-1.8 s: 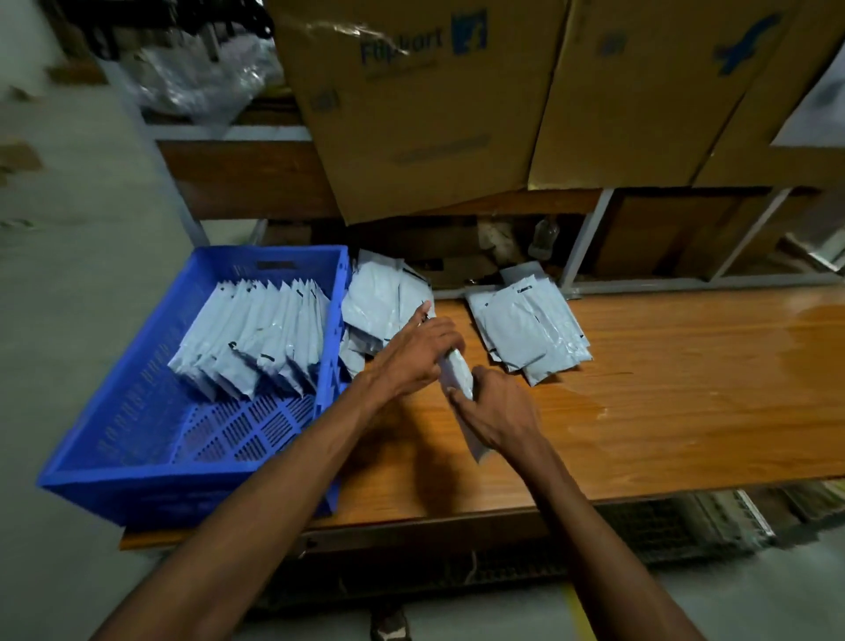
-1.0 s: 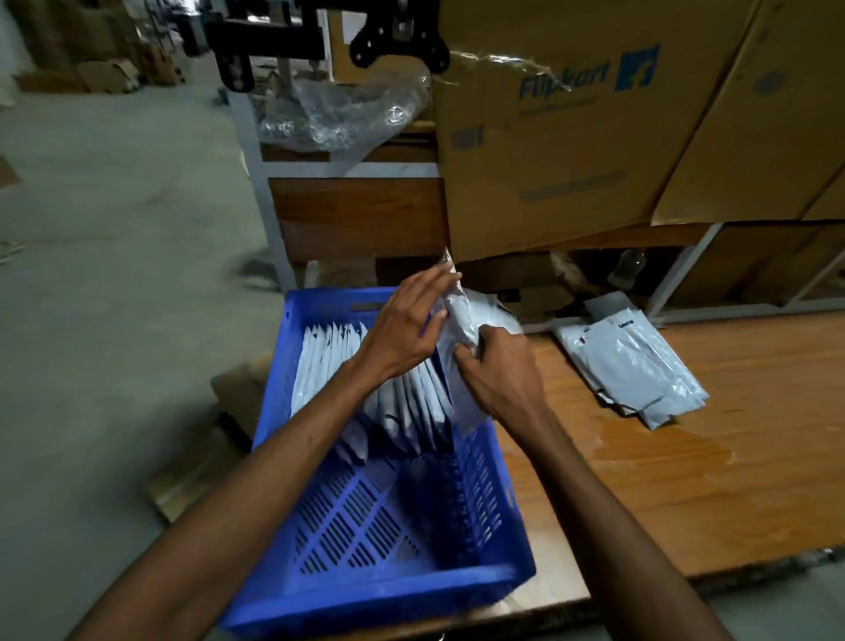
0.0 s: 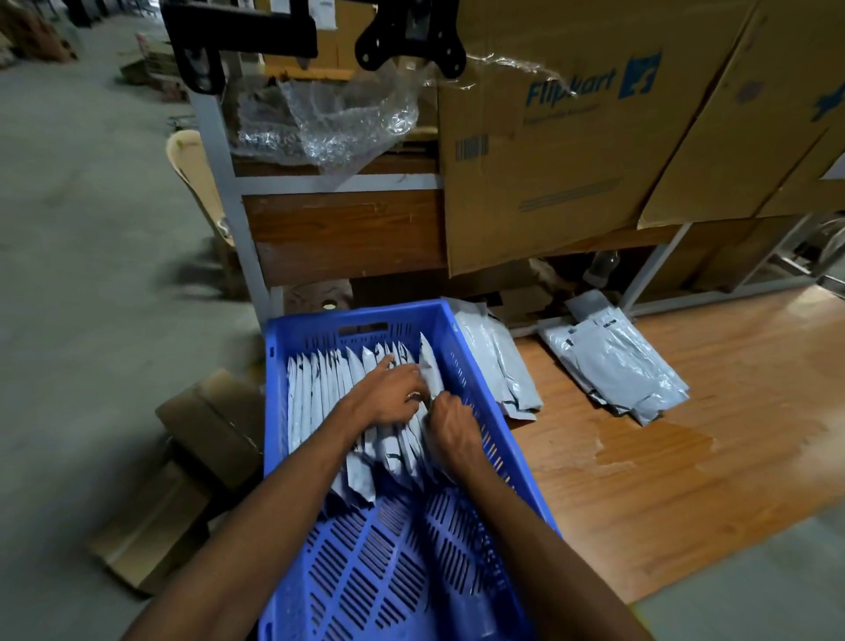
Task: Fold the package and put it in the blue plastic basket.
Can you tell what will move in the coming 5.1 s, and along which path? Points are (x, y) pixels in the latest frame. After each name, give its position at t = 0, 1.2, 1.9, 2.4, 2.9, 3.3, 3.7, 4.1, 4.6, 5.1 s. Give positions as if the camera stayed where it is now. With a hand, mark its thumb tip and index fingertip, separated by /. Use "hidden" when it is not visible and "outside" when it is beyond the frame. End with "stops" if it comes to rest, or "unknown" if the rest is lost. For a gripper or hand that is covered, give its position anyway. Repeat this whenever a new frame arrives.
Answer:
white plastic mailer package: (432, 377) (431, 369) (431, 366) (449, 393) stops
white plastic mailer package: (485, 352) (485, 352) (485, 352) (485, 352) (484, 335) (493, 348) (570, 360) (612, 424) (614, 427) (604, 440)
left hand: (414, 403)/(427, 401) (380, 388)/(361, 361) (372, 392)/(354, 366) (425, 336)/(417, 312) (505, 381)/(485, 337) (517, 385)/(507, 370) (590, 365)/(583, 341) (644, 429)/(601, 394) (643, 421)/(598, 393) (596, 420)/(584, 414)
right hand: (420, 445)/(436, 436) (399, 394)/(406, 364) (396, 393)/(400, 362) (452, 337)/(453, 315) (509, 378)/(502, 356) (529, 402)/(517, 371) (592, 362)/(586, 350) (645, 400)/(644, 404) (663, 385)/(654, 389) (658, 420)/(647, 390)

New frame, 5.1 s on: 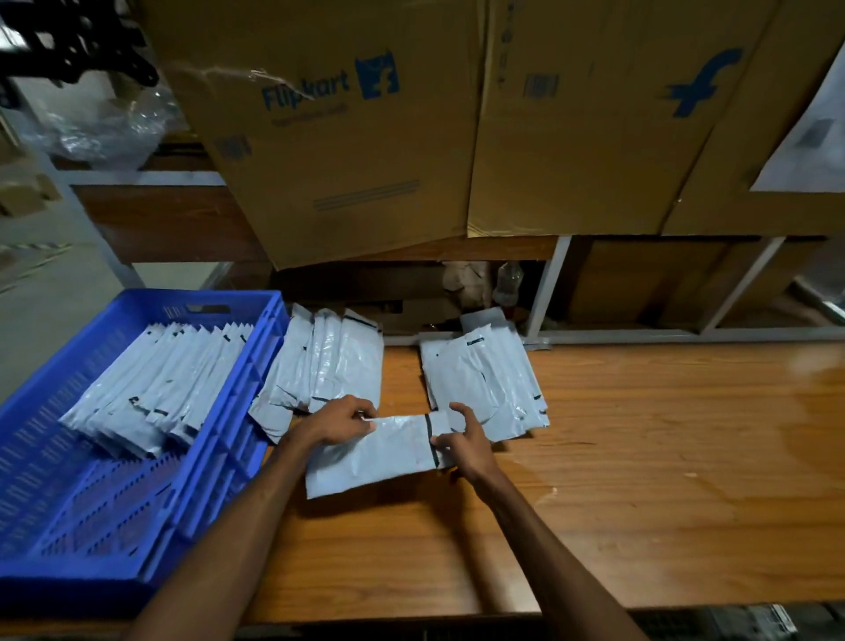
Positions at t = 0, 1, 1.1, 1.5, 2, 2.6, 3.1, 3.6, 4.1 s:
white plastic mailer package: (383, 449) (392, 494) (392, 495) (394, 506) (398, 522) (399, 507) (396, 513) (395, 523) (394, 498)
left hand: (374, 426)/(375, 420) (376, 488)/(371, 455) (375, 490)/(370, 455) (374, 488)/(372, 452) (375, 488)/(372, 452) (373, 484)/(371, 454) (348, 485)/(348, 452) (350, 488)/(349, 452) (354, 491)/(352, 443)
right hand: (438, 440)/(449, 408) (399, 485)/(409, 454) (399, 484)/(408, 454) (401, 484)/(404, 451) (401, 484)/(404, 450) (400, 484)/(403, 451) (373, 487)/(375, 452) (370, 486)/(374, 450) (397, 477)/(410, 437)

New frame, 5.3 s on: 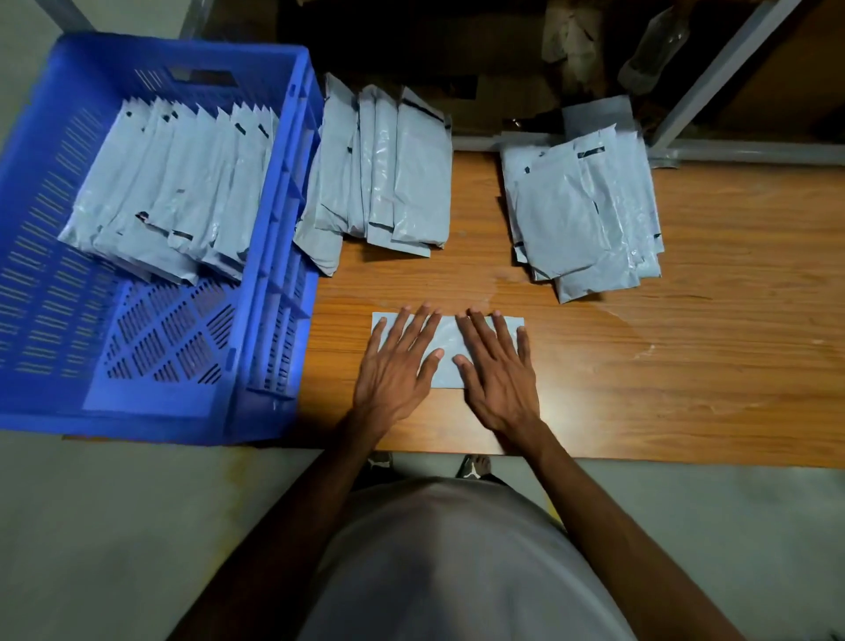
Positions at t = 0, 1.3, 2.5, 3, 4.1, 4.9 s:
white plastic mailer package: (448, 350) (450, 352) (417, 315) (168, 230) (33, 263) (99, 309)
left hand: (436, 350)/(431, 312) (446, 351)/(437, 309) (416, 300)/(415, 280) (138, 209)/(121, 176) outside (18, 335)/(18, 314)
right hand: (465, 354)/(470, 314) (488, 353)/(496, 312) (460, 288)/(449, 275) (221, 165)/(194, 152) (12, 207)/(0, 208) (86, 248)/(69, 251)

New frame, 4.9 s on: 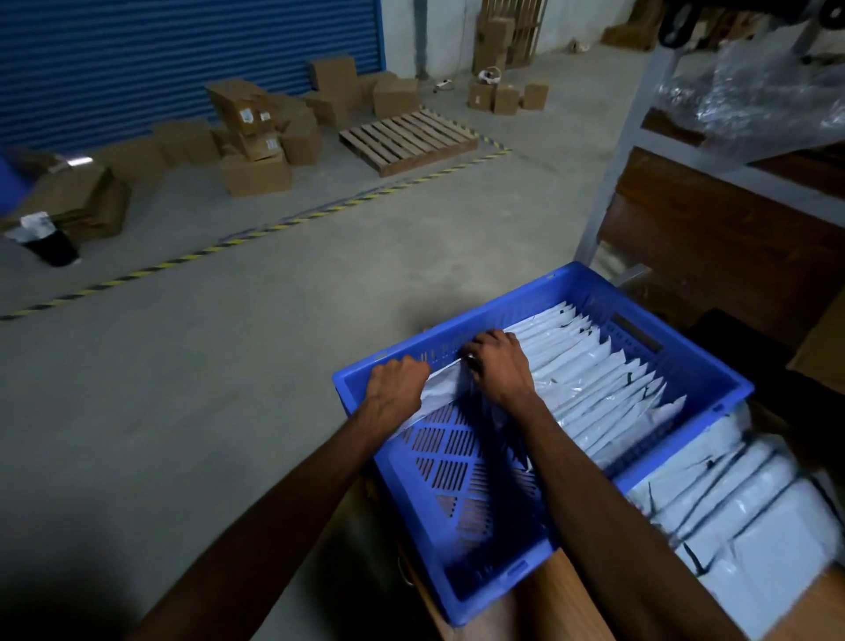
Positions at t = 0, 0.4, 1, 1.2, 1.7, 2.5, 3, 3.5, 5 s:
white plastic mailer package: (436, 391) (440, 390) (443, 388) (449, 380) (417, 397) stops
white plastic mailer package: (772, 555) (772, 555) (772, 555) (772, 555) (779, 557) (790, 560) (773, 583) outside outside
left hand: (407, 385)/(414, 371) (416, 382)/(425, 370) (419, 375)/(431, 369) (433, 379)/(437, 374) (538, 370)/(545, 346) (740, 600)/(727, 567) (730, 624)/(733, 597) outside outside
right hand: (472, 364)/(462, 357) (470, 370)/(461, 361) (473, 374)/(461, 360) (475, 369)/(464, 356) (592, 376)/(591, 354) outside/(801, 621) outside outside outside

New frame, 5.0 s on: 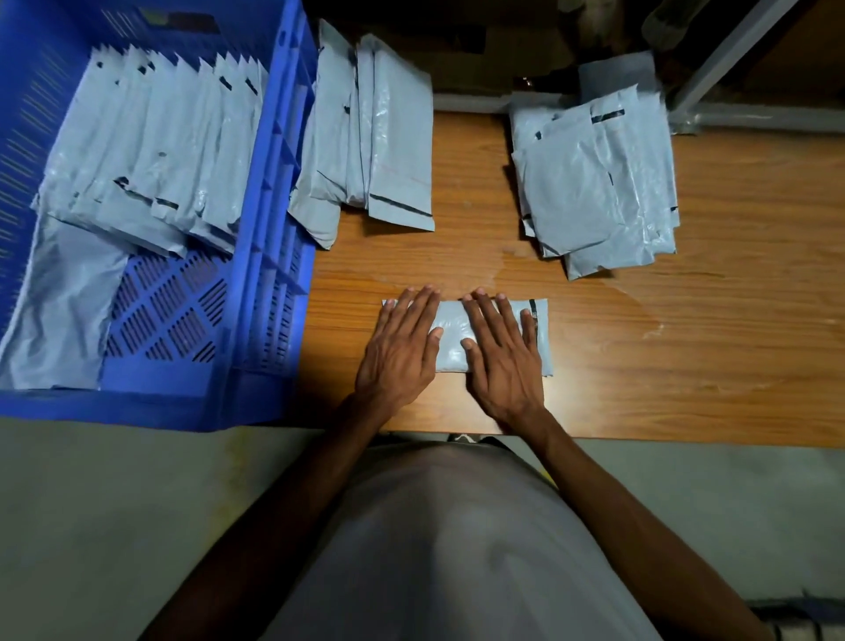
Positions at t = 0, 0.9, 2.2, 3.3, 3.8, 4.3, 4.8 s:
left hand: (434, 328)/(433, 292) (458, 324)/(451, 288) (462, 327)/(458, 286) (427, 347)/(427, 316) (436, 329)/(436, 290) stops
right hand: (475, 337)/(478, 297) (489, 333)/(494, 296) (490, 334)/(496, 295) (480, 353)/(484, 324) (470, 335)/(475, 295) stops

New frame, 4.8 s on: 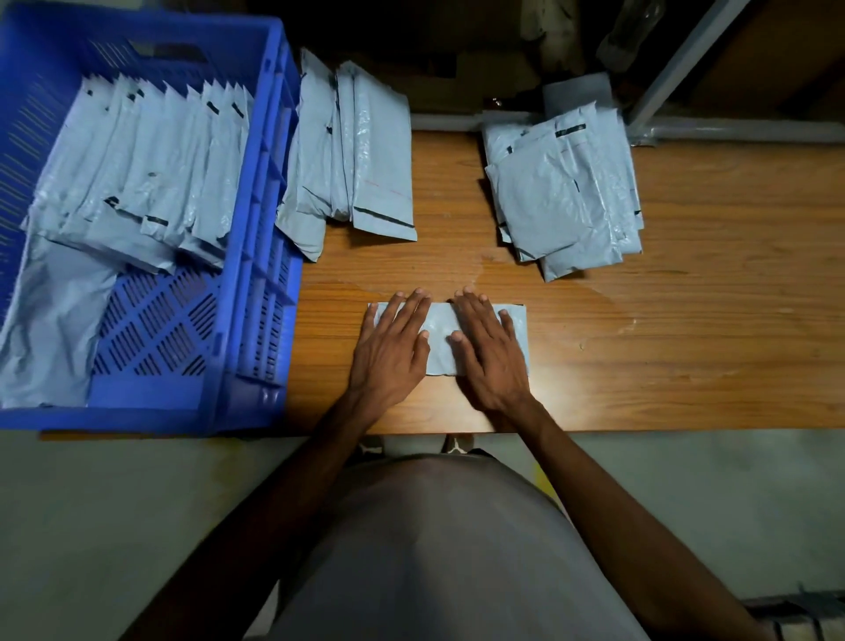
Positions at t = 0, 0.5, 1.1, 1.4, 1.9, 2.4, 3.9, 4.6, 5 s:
left hand: (422, 332)/(423, 298) (444, 330)/(441, 291) (444, 330)/(441, 290) (445, 330)/(442, 291) (465, 331)/(463, 293) (465, 331)/(464, 289) (403, 325)/(382, 287) (427, 328)/(423, 294) (426, 327)/(423, 293)
right hand: (461, 332)/(463, 297) (481, 333)/(482, 297) (478, 331)/(480, 295) (479, 332)/(480, 297) (500, 328)/(501, 292) (499, 324)/(501, 289) (491, 329)/(505, 292) (455, 332)/(457, 293) (454, 331)/(455, 292)

